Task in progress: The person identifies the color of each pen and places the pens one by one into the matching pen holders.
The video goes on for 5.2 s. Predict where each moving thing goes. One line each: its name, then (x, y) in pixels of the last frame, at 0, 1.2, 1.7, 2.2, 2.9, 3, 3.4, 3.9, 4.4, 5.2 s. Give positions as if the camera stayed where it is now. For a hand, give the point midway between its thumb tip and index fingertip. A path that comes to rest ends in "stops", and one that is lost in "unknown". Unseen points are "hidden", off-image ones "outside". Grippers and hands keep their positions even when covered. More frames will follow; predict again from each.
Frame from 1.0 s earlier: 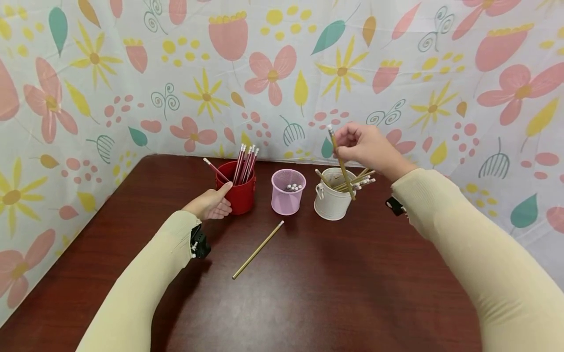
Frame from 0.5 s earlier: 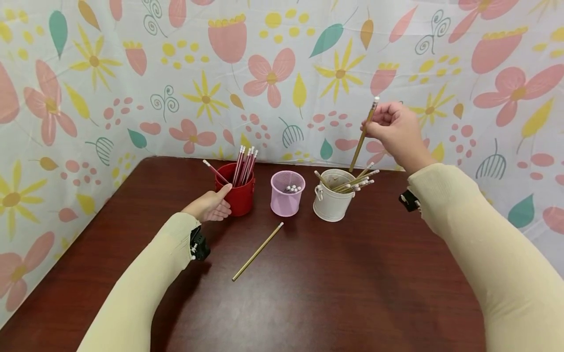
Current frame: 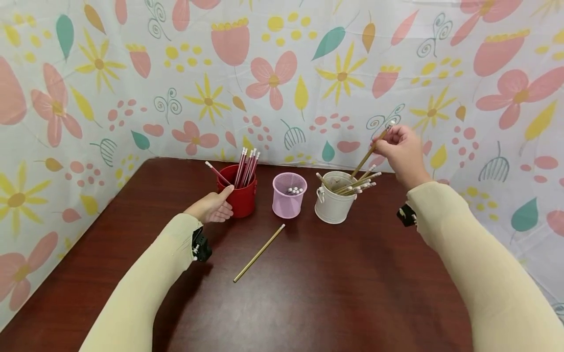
gold pencil with white eraser: (370, 152) (357, 179) stops
gold pencil with white eraser: (259, 253) (259, 253) (259, 253) (259, 253) (259, 253) (259, 253) (258, 254) (259, 254) (281, 267) (319, 226)
right hand: (388, 140) (379, 181) (380, 188) (357, 211) (300, 241) (296, 243) (285, 243) (283, 238) (291, 242) (326, 208)

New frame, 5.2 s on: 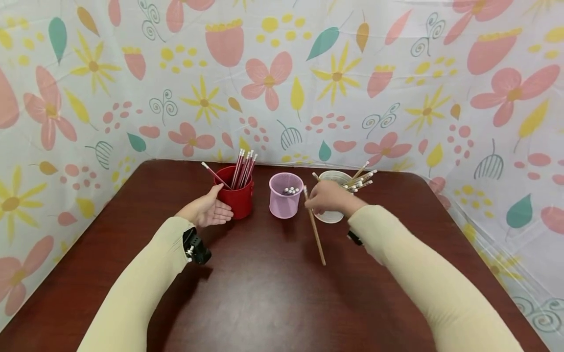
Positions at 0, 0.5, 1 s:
gold pencil with white eraser: (315, 226) (337, 156) (351, 159)
right hand: (322, 208) (356, 151) (368, 151)

